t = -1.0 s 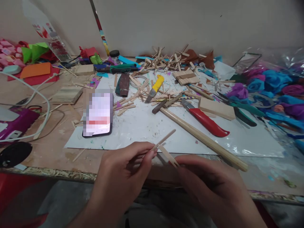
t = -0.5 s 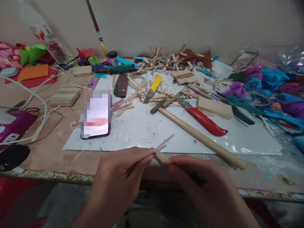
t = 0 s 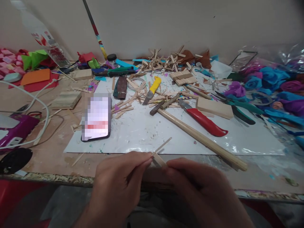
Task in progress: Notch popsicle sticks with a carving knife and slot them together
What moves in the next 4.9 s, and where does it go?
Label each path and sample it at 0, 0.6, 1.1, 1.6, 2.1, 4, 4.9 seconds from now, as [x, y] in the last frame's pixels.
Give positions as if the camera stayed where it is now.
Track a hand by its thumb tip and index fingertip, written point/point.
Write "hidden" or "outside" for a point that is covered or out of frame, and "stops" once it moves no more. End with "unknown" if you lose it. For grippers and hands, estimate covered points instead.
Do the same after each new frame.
notched popsicle stick: [161, 147] [159, 143] [158, 143] [157, 164] [156, 164] [155, 160] [149, 164]
flat popsicle stick: [161, 162] [160, 158] [159, 159] [203, 138] [194, 139] hidden hidden
carving knife with olive-green handle: [171, 101] [171, 101] [171, 101] [171, 101] [171, 101] [192, 101] [165, 130]
left hand: [151, 161]/[163, 162] [151, 158]/[156, 172] [151, 159]/[157, 173] [151, 170]/[158, 183] [142, 172]/[153, 176] [148, 172]/[152, 174] [137, 164]/[147, 174]
right hand: [173, 171]/[166, 176] [172, 166]/[163, 178] [173, 169]/[169, 191] [204, 140]/[201, 133] [197, 138]/[195, 136] [198, 100]/[198, 95] [148, 146]/[153, 160]

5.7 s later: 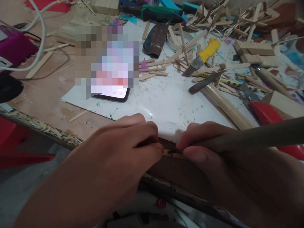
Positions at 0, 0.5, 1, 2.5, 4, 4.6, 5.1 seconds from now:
carving knife with olive-green handle: [242, 139] [224, 152] [247, 189] [233, 163] hidden hidden hidden
left hand: [155, 148]/[162, 166] [157, 148]/[166, 165] [160, 147]/[165, 166] [158, 151]/[162, 168] [159, 156]/[166, 169] [154, 157]/[160, 162] [158, 156]/[166, 165]
right hand: [190, 145]/[187, 155] [187, 153]/[191, 166] [177, 158]/[189, 176] [183, 161]/[184, 167] [186, 162]/[185, 173] [231, 149]/[224, 158] [219, 152]/[201, 141]

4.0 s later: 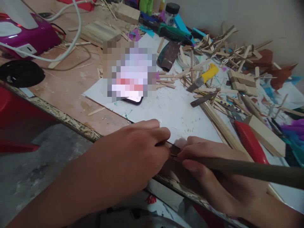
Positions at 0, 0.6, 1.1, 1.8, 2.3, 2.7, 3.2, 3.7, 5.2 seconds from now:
carving knife with olive-green handle: [242, 168] [300, 169] [262, 172] [242, 189] [239, 183] [238, 195] [242, 188] [242, 190] [230, 156]
left hand: [164, 156]/[169, 167] [159, 156]/[164, 161] [163, 155]/[170, 163] [165, 158]/[172, 167] [168, 156]/[173, 164] [166, 157]/[172, 166] [164, 154]/[169, 169] [164, 155]/[169, 170] [168, 159]/[175, 164]
right hand: [190, 162]/[189, 170] [226, 154]/[223, 159] [216, 156]/[206, 146] [206, 168]/[200, 169] [204, 165]/[198, 168] [205, 171]/[198, 178] [202, 168]/[196, 173] [203, 169]/[197, 175] [192, 168]/[195, 171]

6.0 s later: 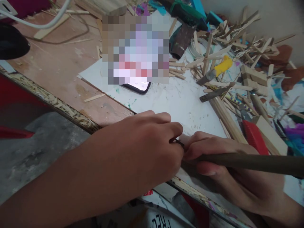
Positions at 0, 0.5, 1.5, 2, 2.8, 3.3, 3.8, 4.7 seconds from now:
carving knife with olive-green handle: [247, 162] [248, 166] [251, 175] [252, 163] [250, 165] [255, 157] [250, 156] [253, 158]
left hand: [173, 160]/[180, 162] [176, 153]/[169, 170] [175, 158]/[175, 169] [166, 157]/[167, 169] [165, 151]/[168, 170] [165, 152]/[170, 168] [165, 153]/[171, 166] [167, 151]/[169, 168]
right hand: [200, 169]/[200, 168] [178, 181]/[177, 168] [201, 170]/[197, 167] [209, 166]/[213, 155] [204, 162]/[206, 160] [204, 160]/[205, 157] [205, 159]/[207, 159] [208, 159]/[212, 163]

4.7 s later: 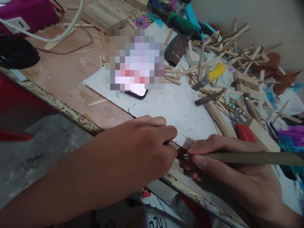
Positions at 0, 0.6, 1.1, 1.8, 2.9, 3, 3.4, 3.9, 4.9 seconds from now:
carving knife with olive-green handle: [240, 158] [274, 145] [248, 162] [245, 163] [235, 157] [235, 156] [234, 156] [229, 148] [234, 160]
left hand: [164, 152]/[166, 169] [163, 154]/[170, 164] [167, 154]/[175, 166] [161, 152]/[173, 168] [164, 154]/[171, 169] [163, 154]/[171, 168] [164, 156]/[172, 169] [161, 158]/[168, 168] [161, 154]/[167, 169]
right hand: [201, 159]/[205, 162] [243, 145]/[242, 146] [198, 156]/[199, 163] [199, 164]/[199, 162] [205, 164]/[204, 155] [207, 162]/[206, 154] [206, 162]/[204, 154] [202, 154]/[196, 149] [204, 166]/[204, 156]

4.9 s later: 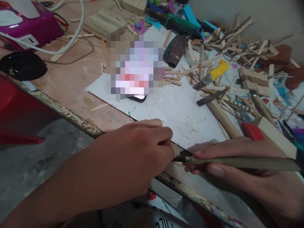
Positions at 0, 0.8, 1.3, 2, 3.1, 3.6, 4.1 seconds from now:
notched popsicle stick: [177, 163] [177, 160] [178, 161] [176, 160] [176, 160] [179, 159] [178, 156]
carving knife with olive-green handle: [237, 163] [238, 160] [231, 164] [235, 160] [237, 164] [232, 200] [257, 178]
left hand: [163, 157]/[169, 171] [162, 154]/[171, 168] [163, 153]/[168, 170] [162, 152]/[169, 168] [160, 153]/[167, 171] [159, 154]/[166, 171] [169, 153]/[168, 170]
right hand: [206, 168]/[206, 159] [203, 161]/[203, 154] [212, 167]/[206, 157] [206, 159]/[204, 153] [204, 161]/[202, 158] [211, 186]/[201, 174] [227, 180]/[224, 174]

